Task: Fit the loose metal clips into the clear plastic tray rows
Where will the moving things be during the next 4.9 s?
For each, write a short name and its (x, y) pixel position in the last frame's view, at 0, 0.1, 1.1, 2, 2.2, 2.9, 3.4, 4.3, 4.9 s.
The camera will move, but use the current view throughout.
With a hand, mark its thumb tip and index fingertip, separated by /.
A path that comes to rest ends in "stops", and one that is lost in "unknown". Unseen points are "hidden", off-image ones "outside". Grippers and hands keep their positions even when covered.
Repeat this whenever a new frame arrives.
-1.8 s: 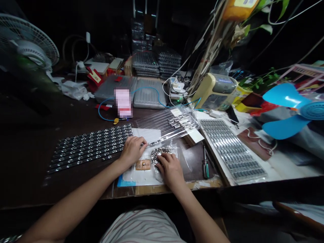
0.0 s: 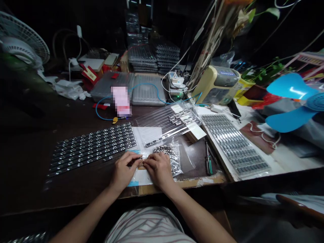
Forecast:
small dark metal clasp: (141, 159) (141, 159) (151, 164) (111, 155) (111, 155) (117, 155) hidden hidden hidden
small dark metal clasp: (147, 146) (147, 146) (147, 146) (147, 146) (147, 146) (147, 146) (147, 146) (138, 154) (147, 164)
left hand: (140, 158)/(142, 157) (140, 159)/(142, 158) (151, 163)/(153, 161) (110, 156)/(110, 153) (110, 156)/(110, 154) (115, 156)/(115, 155) (130, 149)/(131, 148) (137, 158)/(137, 156) (146, 164)/(147, 161)
right hand: (144, 164)/(143, 162) (147, 162)/(145, 159) (164, 158)/(160, 157) (144, 164)/(145, 164) (144, 164)/(144, 163) (142, 164)/(145, 165) (144, 164)/(145, 163) (159, 159)/(159, 157) (163, 156)/(159, 153)

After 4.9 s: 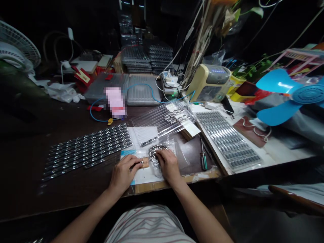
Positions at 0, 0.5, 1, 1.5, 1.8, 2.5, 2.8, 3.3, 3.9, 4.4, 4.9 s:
small dark metal clasp: (141, 162) (138, 159) (137, 157) (147, 161) (147, 161) (116, 154) (118, 153) hidden hidden hidden hidden
small dark metal clasp: (143, 144) (143, 144) (143, 144) (143, 144) (143, 144) (143, 144) (143, 144) (144, 142) (138, 159) (141, 163) (142, 162)
left hand: (141, 163)/(143, 160) (138, 159)/(140, 158) (136, 157)/(138, 156) (147, 163)/(149, 160) (147, 163)/(148, 160) (115, 153)/(115, 152) (118, 153)/(119, 152) (142, 143)/(141, 143) (137, 159)/(138, 158) (141, 163)/(143, 161) (141, 163)/(143, 162)
right hand: (158, 153)/(154, 151) (152, 156)/(150, 156) (145, 160)/(144, 154) (155, 155)/(154, 156) (157, 154)/(156, 155) (151, 157)/(149, 157) (139, 162)/(140, 162) (152, 159)/(151, 150) (155, 155)/(153, 154) stops

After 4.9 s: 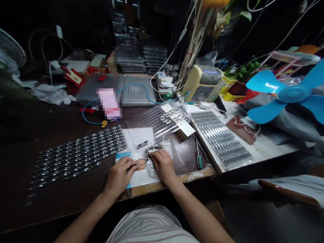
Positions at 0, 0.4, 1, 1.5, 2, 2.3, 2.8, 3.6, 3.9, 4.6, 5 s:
small dark metal clasp: (138, 165) (133, 160) (131, 160) (143, 161) (143, 162) (127, 154) (108, 157) hidden hidden hidden hidden
small dark metal clasp: (139, 146) (139, 146) (139, 146) (139, 146) (139, 146) (139, 146) (139, 146) (128, 153) (133, 163) (136, 165) (132, 161)
left hand: (137, 165)/(139, 164) (131, 160)/(132, 159) (131, 160)/(132, 159) (142, 162)/(144, 160) (143, 164)/(145, 162) (128, 156)/(129, 153) (108, 157)/(109, 155) (125, 154)/(129, 151) (133, 164)/(134, 162) (137, 165)/(138, 164) (131, 161)/(133, 160)
right hand: (152, 156)/(149, 155) (137, 163)/(139, 163) (145, 160)/(143, 154) (150, 156)/(149, 155) (153, 155)/(149, 154) (150, 157)/(147, 157) (135, 164)/(136, 164) (151, 162)/(149, 157) (148, 157)/(147, 157) (153, 155)/(148, 152) (150, 159)/(149, 156)

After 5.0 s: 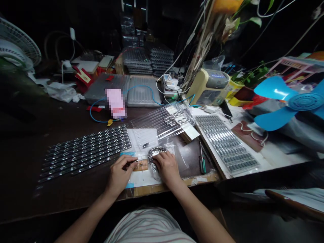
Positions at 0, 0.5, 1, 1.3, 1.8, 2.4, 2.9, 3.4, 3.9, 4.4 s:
small dark metal clasp: (137, 161) (136, 161) (136, 161) (135, 159) (146, 163) (145, 163) (112, 156) hidden hidden hidden
small dark metal clasp: (146, 145) (146, 145) (146, 145) (146, 145) (146, 145) (146, 145) (146, 145) (144, 145) (128, 164) (139, 167)
left hand: (135, 161)/(137, 160) (135, 162)/(137, 161) (135, 162)/(137, 160) (135, 159)/(136, 158) (147, 164)/(148, 163) (144, 162)/(146, 162) (112, 156)/(113, 154) (147, 144)/(145, 145) (128, 163)/(129, 157) (139, 164)/(141, 163)
right hand: (154, 160)/(153, 157) (150, 158)/(148, 158) (137, 166)/(137, 164) (152, 160)/(152, 155) (159, 158)/(156, 158) (158, 157)/(154, 155) (139, 165)/(140, 165) (141, 165)/(139, 160) (152, 160)/(152, 159) (157, 157)/(154, 156)

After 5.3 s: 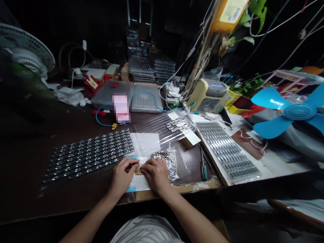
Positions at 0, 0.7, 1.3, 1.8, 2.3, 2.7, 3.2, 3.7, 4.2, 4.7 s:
small dark metal clasp: (138, 164) (147, 166) (148, 167) (123, 157) (125, 150) hidden hidden hidden hidden hidden
small dark metal clasp: hidden hidden hidden hidden hidden hidden hidden (134, 135) (136, 137) (133, 167)
left hand: (137, 163)/(139, 162) (146, 166)/(150, 165) (148, 169)/(151, 169) (122, 157)/(123, 156) (126, 149)/(127, 148) (147, 155)/(150, 152) (137, 144)/(140, 142) (136, 136)/(136, 135) (135, 138)/(136, 137) (134, 169)/(135, 167)
right hand: (141, 169)/(140, 168) (158, 165)/(156, 165) (159, 163)/(154, 162) (143, 170)/(143, 170) (159, 158)/(156, 150) (176, 122)/(178, 115) (166, 132)/(165, 124) (162, 164)/(160, 166) (164, 162)/(162, 162) (162, 164)/(156, 161)

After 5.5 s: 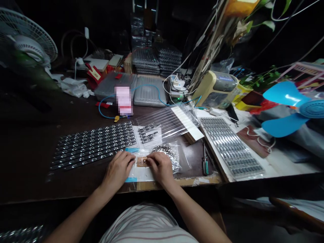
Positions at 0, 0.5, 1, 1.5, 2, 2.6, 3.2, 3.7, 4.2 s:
small dark metal clasp: (135, 159) (132, 164) (132, 161) (144, 161) (145, 161) (140, 155) (150, 159) (150, 160) (131, 146)
left hand: (134, 160)/(136, 158) (132, 165)/(134, 162) (131, 165)/(135, 160) (143, 161)/(146, 159) (142, 159)/(145, 158) (139, 155)/(141, 154) (150, 159)/(153, 158) (150, 161)/(152, 160) (131, 146)/(131, 146)
right hand: (149, 158)/(147, 158) (151, 159)/(150, 159) (151, 159)/(150, 160) (152, 159)/(151, 159) (150, 158)/(149, 158) (160, 160)/(159, 151) (162, 156)/(158, 155) (161, 156)/(158, 154) (158, 158)/(156, 158)

